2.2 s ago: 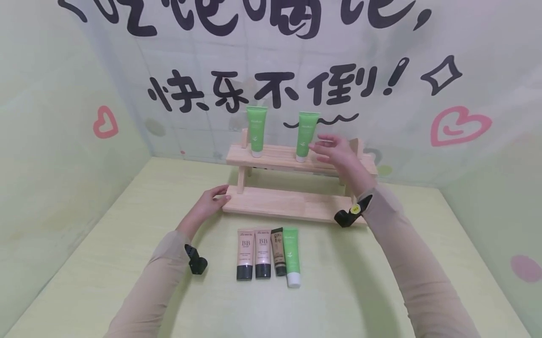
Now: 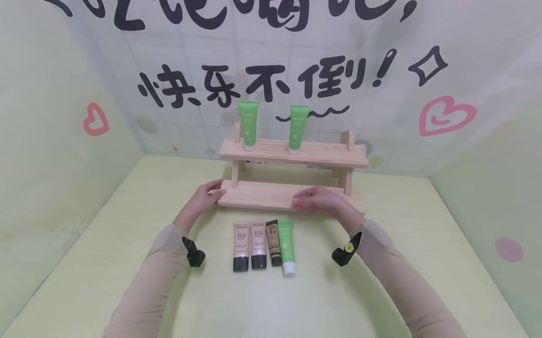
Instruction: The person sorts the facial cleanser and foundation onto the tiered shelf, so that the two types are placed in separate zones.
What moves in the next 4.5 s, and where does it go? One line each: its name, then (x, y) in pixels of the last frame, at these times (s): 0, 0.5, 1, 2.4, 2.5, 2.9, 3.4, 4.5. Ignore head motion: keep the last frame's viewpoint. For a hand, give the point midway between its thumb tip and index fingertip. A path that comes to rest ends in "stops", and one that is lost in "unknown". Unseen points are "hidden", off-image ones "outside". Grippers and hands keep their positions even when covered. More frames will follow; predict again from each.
green facial cleanser tube: (287, 247) (287, 247) (288, 246) (289, 246) (289, 246) (293, 247) (300, 246) (319, 219)
right hand: (295, 202) (294, 221) (291, 229) (288, 235) (289, 235) (291, 236) (297, 235) (317, 207)

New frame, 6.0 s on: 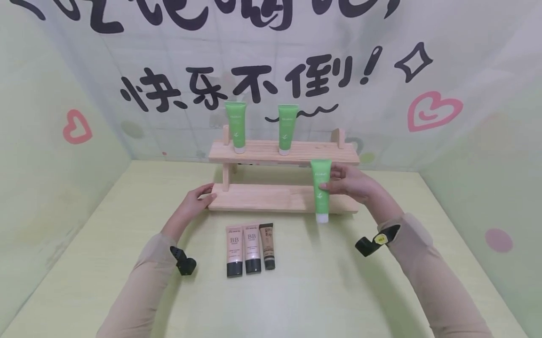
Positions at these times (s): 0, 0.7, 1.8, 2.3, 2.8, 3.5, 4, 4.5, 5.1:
green facial cleanser tube: (322, 191) (324, 180) (331, 153) (332, 142) (333, 131) stops
right hand: (322, 180) (326, 170) (334, 144) (335, 132) (334, 122) (333, 118) (333, 121) (335, 122) (340, 133)

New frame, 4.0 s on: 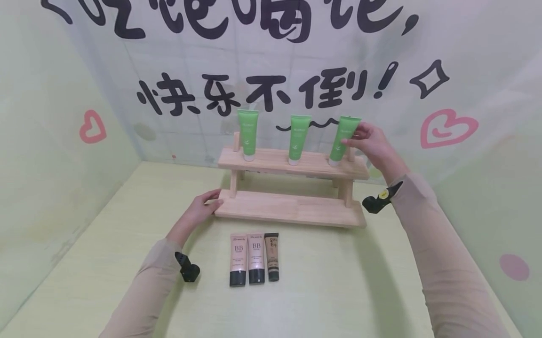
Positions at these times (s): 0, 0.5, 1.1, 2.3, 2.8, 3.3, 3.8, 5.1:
right hand: (345, 132) (347, 133) (352, 144) (340, 169) (330, 176) (321, 189) (309, 199) (280, 236)

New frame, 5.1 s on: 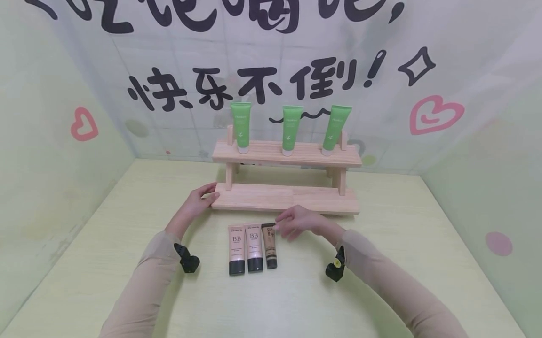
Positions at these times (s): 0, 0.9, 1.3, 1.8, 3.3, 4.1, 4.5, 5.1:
small brown foundation tube: (270, 246) (269, 246) (268, 246) (271, 246) (263, 219) (249, 197) (246, 185) (240, 181)
right hand: (276, 226) (269, 233) (267, 233) (268, 238) (262, 209) (247, 189) (244, 178) (238, 175)

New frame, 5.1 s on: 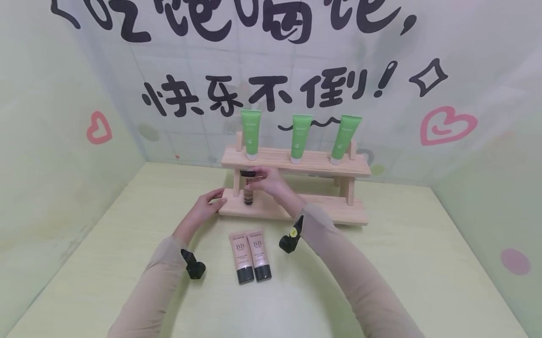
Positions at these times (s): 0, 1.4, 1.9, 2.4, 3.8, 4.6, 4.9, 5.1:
right hand: (246, 181) (255, 187) (259, 194) (261, 202) (264, 240) (257, 249) stops

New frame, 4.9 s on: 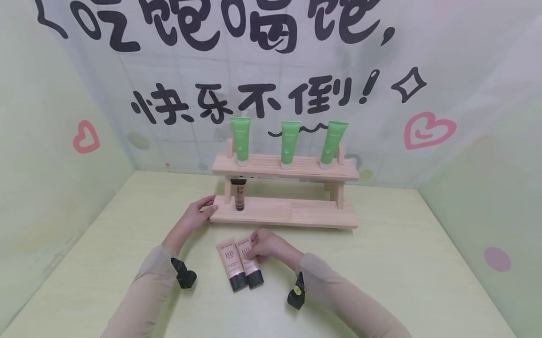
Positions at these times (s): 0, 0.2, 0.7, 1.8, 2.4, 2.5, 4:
pink BB cream tube: (250, 262) (250, 262) (252, 260) (271, 233) (282, 209) (283, 208) (285, 198)
right hand: (248, 253) (247, 252) (249, 249) (268, 222) (282, 203) (283, 201) (286, 193)

